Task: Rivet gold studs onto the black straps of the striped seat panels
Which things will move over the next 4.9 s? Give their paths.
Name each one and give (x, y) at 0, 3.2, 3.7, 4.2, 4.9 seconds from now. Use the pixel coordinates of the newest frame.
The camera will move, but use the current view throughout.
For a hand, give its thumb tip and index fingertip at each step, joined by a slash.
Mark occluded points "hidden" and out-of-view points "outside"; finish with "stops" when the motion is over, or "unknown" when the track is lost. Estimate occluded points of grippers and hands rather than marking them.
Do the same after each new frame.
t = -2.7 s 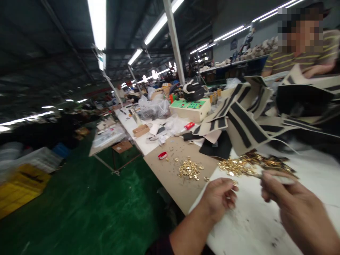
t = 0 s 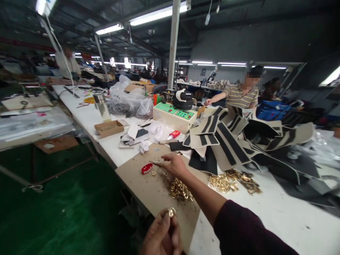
pale-handled awl: (161, 164) (162, 156) stops
gold stud: (172, 212) hidden hidden outside outside
black and beige striped panel with wrapped handle: hidden (232, 144) outside (269, 230) (273, 244)
left hand: (170, 213)/(172, 214) (244, 134)/(240, 137) outside/(299, 215) (250, 219)/(246, 207) (252, 233)/(242, 215)

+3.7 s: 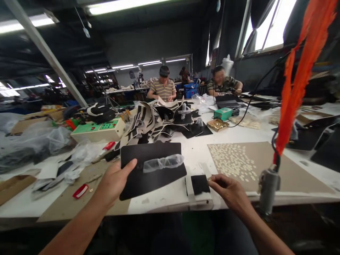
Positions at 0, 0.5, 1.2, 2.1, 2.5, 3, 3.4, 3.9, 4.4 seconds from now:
gold stud: (209, 180) (191, 178) (191, 180) (192, 182) (192, 182) (192, 182) (192, 182) (192, 182) hidden
black and beige striped panel with wrapped handle: (153, 169) (160, 169) (165, 173) (165, 174) (165, 174) (154, 195) outside (213, 223) (202, 207)
left hand: (139, 159)/(139, 155) (148, 171)/(149, 166) (153, 177)/(151, 172) (153, 177)/(152, 172) (153, 177)/(152, 172) (146, 189)/(145, 179) outside/(125, 215) (202, 220)/(211, 214) (191, 182)/(194, 188)
right hand: (209, 180)/(209, 183) (194, 181)/(192, 183) (196, 183)/(192, 181) (195, 183)/(192, 183) (195, 182)/(193, 183) (184, 201)/(178, 182) outside (212, 215)/(211, 218) (197, 179)/(200, 181)

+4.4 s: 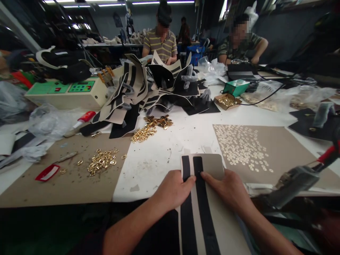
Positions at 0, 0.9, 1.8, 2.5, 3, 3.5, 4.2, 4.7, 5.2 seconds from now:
black and beige striped panel with wrapped handle: (207, 209) (203, 204) (203, 202) (198, 206) (199, 213) (200, 213) (200, 213) (202, 210) (201, 202)
small metal washer: hidden hidden hidden hidden (213, 167) (193, 169) stops
grey electric screwdriver: (291, 187) (291, 187) (291, 187) (291, 187) (291, 187) (291, 187) (290, 187) (277, 163) (222, 145)
left hand: (196, 177)/(197, 182) (189, 170)/(189, 165) (195, 172)/(196, 166) (196, 174)/(195, 167) (198, 178)/(196, 169) (199, 177)/(195, 168) (198, 176)/(196, 169) (200, 177)/(196, 169) (202, 177)/(195, 169)
right hand: (203, 172)/(204, 172) (201, 170)/(205, 167) (234, 164)/(232, 162) (232, 168)/(231, 172) (215, 166)/(214, 171) (197, 169)/(198, 173) (285, 193)/(290, 191) (255, 166)/(254, 165) (198, 150)/(204, 155)

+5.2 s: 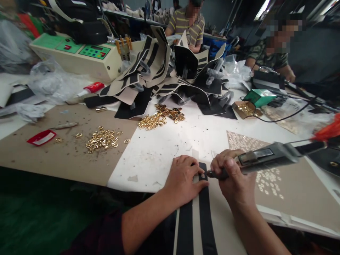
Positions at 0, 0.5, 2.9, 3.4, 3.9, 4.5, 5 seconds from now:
black and beige striped panel with wrapped handle: (205, 212) (204, 212) hidden hidden hidden (169, 184) (169, 185)
grey electric screwdriver: (255, 160) (249, 161) hidden hidden (325, 228) stops
gold stud: hidden hidden hidden (129, 142) (175, 147) (201, 174) (201, 175)
right hand: (225, 159)/(227, 165) (210, 160)/(217, 168) (126, 147)/(127, 142) (129, 145)/(130, 146) (177, 152)/(175, 151) (204, 177)/(203, 181) (206, 180)/(200, 178)

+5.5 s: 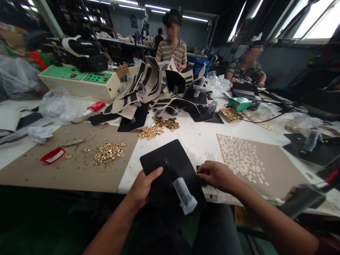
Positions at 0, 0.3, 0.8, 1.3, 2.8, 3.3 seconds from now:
black and beige striped panel with wrapped handle: (173, 181) (173, 181) (174, 183) (214, 231) (208, 204) (207, 201)
gold stud: (198, 172) (199, 173) (199, 174) (214, 191) hidden hidden
right hand: (202, 175)/(199, 176) (202, 176)/(199, 175) (203, 175)/(198, 173) outside/(201, 216) (206, 170)/(207, 176) (206, 168)/(207, 175)

